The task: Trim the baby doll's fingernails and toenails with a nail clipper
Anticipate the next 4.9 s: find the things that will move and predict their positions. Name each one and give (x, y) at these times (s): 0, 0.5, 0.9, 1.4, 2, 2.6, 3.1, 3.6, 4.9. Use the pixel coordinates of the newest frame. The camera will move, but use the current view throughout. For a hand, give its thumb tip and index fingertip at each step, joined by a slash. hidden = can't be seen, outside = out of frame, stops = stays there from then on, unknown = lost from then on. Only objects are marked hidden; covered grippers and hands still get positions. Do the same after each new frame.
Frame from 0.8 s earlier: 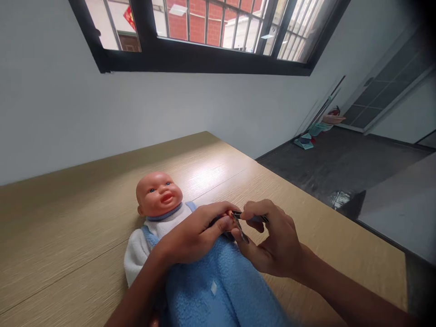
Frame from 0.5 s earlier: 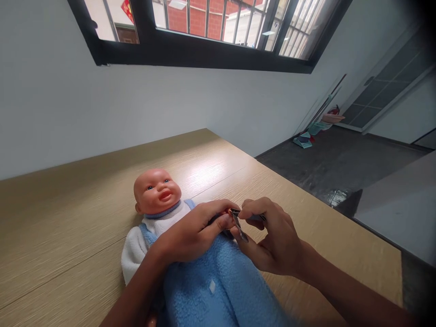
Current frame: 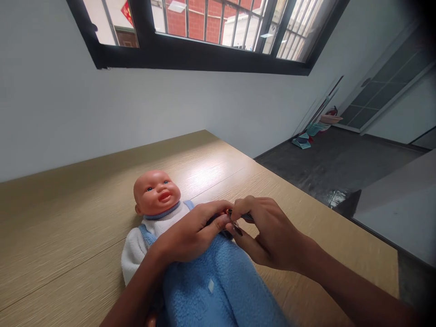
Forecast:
metal nail clipper: (234, 223) (238, 213) (228, 230) (229, 229) (228, 231) (321, 290) outside hidden hidden
baby doll in blue overalls: (189, 264) (189, 265) (189, 266) (189, 266) (189, 266) (206, 300) outside outside outside
left hand: (233, 216)/(242, 228) (232, 217)/(236, 227) (229, 218)/(233, 230) (230, 218)/(229, 231) (229, 219)/(237, 230) (234, 255)/(241, 230) outside outside outside
right hand: (232, 222)/(236, 226) (234, 220)/(242, 219) (230, 229)/(232, 233) (229, 227)/(232, 231) (228, 229)/(232, 239) (317, 295)/(320, 283) outside unknown

